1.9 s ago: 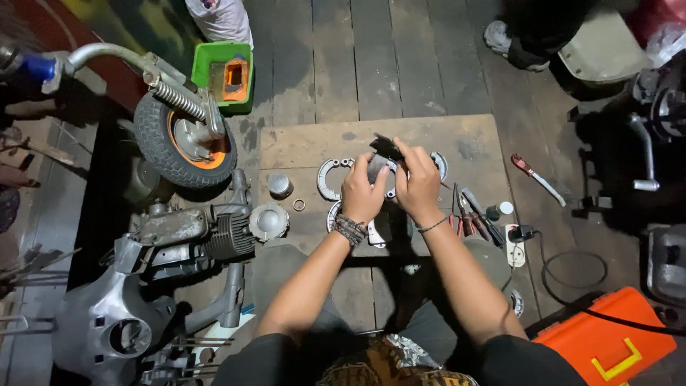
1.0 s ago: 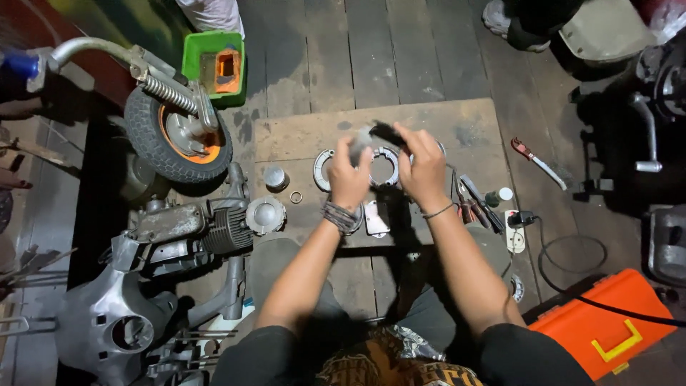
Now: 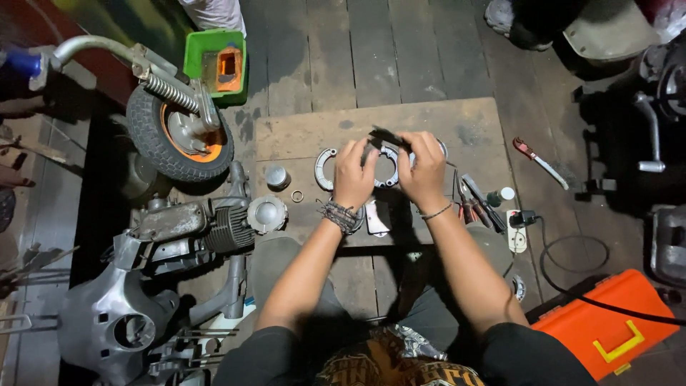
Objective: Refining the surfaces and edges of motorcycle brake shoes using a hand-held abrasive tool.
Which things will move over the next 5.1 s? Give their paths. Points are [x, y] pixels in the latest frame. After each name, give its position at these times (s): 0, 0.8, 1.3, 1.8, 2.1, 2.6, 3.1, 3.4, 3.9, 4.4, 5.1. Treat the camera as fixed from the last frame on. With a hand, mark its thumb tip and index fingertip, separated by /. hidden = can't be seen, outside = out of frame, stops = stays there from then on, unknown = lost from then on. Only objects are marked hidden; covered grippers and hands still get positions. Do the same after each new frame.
folded black sandpaper: [388, 138] [382, 140] [400, 132] [384, 137] [371, 142] [373, 144] [372, 145] [376, 141] [371, 144] stops
curved metal brake shoe: [370, 151] [374, 153] [375, 155] [377, 164] [365, 163] [367, 164] [364, 162] [355, 150] [362, 155] [357, 159] [364, 159]
left hand: [376, 150]/[371, 140] [384, 155]/[384, 149] [384, 163]/[382, 149] [368, 155]/[374, 148] [357, 149]/[364, 144] [361, 149]/[366, 148] [359, 148]/[359, 144] [354, 142]/[351, 134] [359, 144]/[356, 136] [356, 144]/[354, 134] [364, 152]/[357, 137]
right hand: [402, 147]/[395, 134] [398, 145]/[389, 138] [410, 143]/[405, 137] [389, 154]/[389, 142] [379, 163]/[380, 147] [379, 167]/[379, 145] [378, 169]/[377, 147] [382, 161]/[383, 140] [379, 165]/[378, 144] [380, 165]/[375, 143] [383, 157]/[380, 134]

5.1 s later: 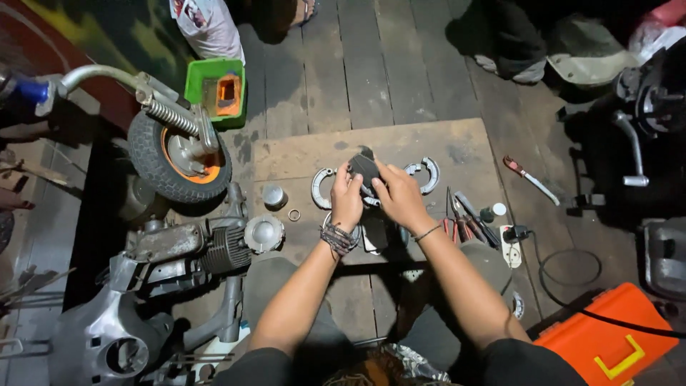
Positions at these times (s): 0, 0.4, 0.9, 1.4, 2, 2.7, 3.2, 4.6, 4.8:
folded black sandpaper: [364, 168] [366, 167] [370, 169] [367, 180] [363, 187] [359, 184] [363, 188] [354, 189] [363, 185]
curved metal brake shoe: [358, 182] [358, 182] [360, 179] [347, 176] [350, 180] [345, 180] [331, 180] [338, 181] [333, 177]
left hand: [358, 176]/[351, 162] [366, 178]/[351, 157] [367, 175]/[355, 154] [338, 164]/[335, 147] [342, 165]/[344, 150] [334, 164]/[338, 148] [315, 164]/[317, 149] [327, 172]/[326, 157] [319, 167]/[319, 153]
right hand: [376, 180]/[373, 159] [377, 182]/[373, 162] [382, 181]/[376, 161] [383, 186]/[373, 170] [380, 194]/[369, 178] [379, 193]/[368, 175] [382, 193]/[371, 178] [372, 194]/[362, 180] [381, 193]/[372, 178]

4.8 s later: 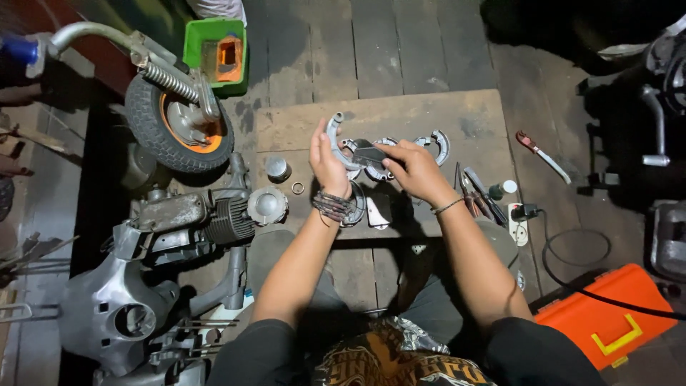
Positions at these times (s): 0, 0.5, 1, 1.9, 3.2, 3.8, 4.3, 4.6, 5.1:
folded black sandpaper: [368, 154] [362, 154] [358, 150] [359, 147] [368, 131] [382, 123] [380, 129] stops
curved metal brake shoe: [336, 145] [335, 145] [341, 145] [345, 142] [359, 160] [361, 140] stops
left hand: [321, 134]/[321, 118] [319, 134]/[318, 119] [333, 136]/[330, 120] [333, 135]/[332, 119] [356, 142]/[358, 132] [363, 143]/[360, 128] [366, 146]/[361, 134] [368, 144]/[362, 132] [367, 144]/[363, 128]
right hand: [386, 163]/[378, 146] [380, 163]/[372, 147] [372, 160]/[365, 143] [372, 164]/[367, 148] [382, 144]/[377, 126] [398, 137]/[391, 123] [398, 140]/[391, 126] stops

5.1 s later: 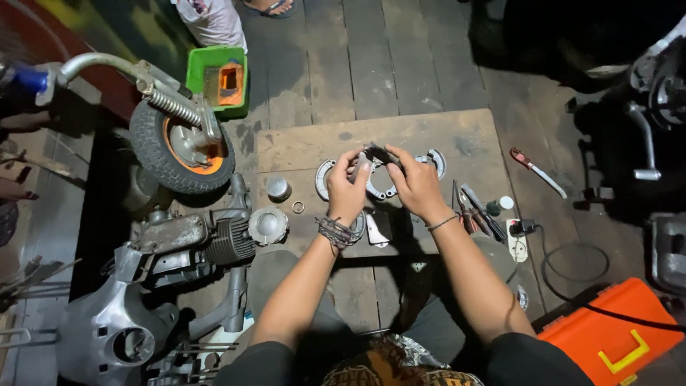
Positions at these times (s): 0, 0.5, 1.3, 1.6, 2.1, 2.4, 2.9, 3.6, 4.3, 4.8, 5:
curved metal brake shoe: [359, 166] [360, 168] [361, 165] [360, 159] [374, 178] [365, 171] stops
left hand: [366, 166]/[362, 151] [369, 166]/[367, 151] [368, 164]/[364, 147] [366, 164]/[362, 148] [387, 179]/[385, 168] [374, 169]/[369, 156] [379, 174]/[374, 164] [373, 170]/[367, 157] [377, 174]/[371, 164] stops

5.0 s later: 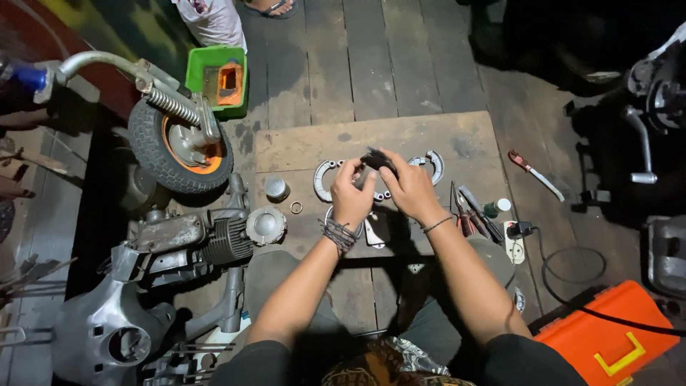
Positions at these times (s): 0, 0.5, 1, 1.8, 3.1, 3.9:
folded black sandpaper: [376, 160] [375, 161] [375, 162] [377, 162] [386, 156] [410, 141]
curved metal brake shoe: [363, 176] [359, 177] [363, 180] [365, 181] [348, 172] [373, 173]
left hand: [372, 173]/[366, 164] [369, 174]/[365, 157] [374, 177]/[368, 166] [375, 178]/[370, 166] [320, 157]/[320, 147] [350, 167]/[355, 161]
right hand: [386, 170]/[381, 153] [384, 172]/[382, 155] [384, 171]/[380, 152] [385, 172]/[380, 151] [380, 167]/[381, 178] [394, 156]/[391, 155]

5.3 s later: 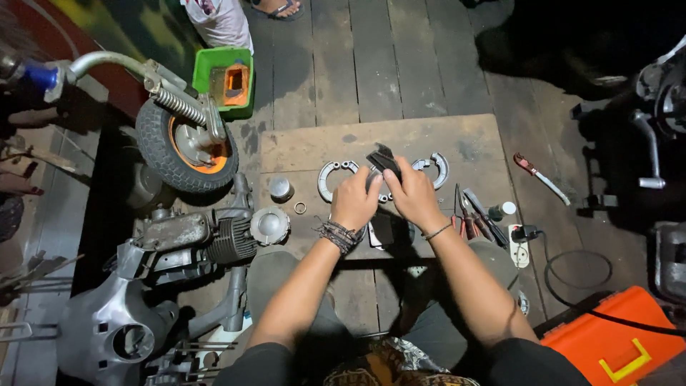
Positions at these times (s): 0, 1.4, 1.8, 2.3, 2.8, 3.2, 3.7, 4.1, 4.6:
folded black sandpaper: [384, 161] [381, 159] [386, 156] [384, 158] [382, 159] [381, 159] [378, 182] [393, 194] [394, 201]
curved metal brake shoe: [371, 178] [373, 180] [375, 176] [372, 176] [364, 175] [366, 176] [374, 201] [378, 208] [382, 220]
left hand: [380, 176]/[369, 184] [381, 179]/[372, 185] [383, 173]/[372, 182] [382, 174]/[373, 180] [370, 169]/[361, 178] [374, 174]/[364, 179] [380, 199]/[374, 204] [382, 205]/[373, 208] [391, 219]/[379, 223]
right hand: [390, 171]/[389, 162] [387, 170]/[386, 159] [392, 169]/[391, 157] [391, 168]/[390, 158] [392, 169]/[392, 166] [390, 170]/[394, 170] [387, 192]/[395, 195] [402, 210]/[403, 203] [406, 217]/[405, 212]

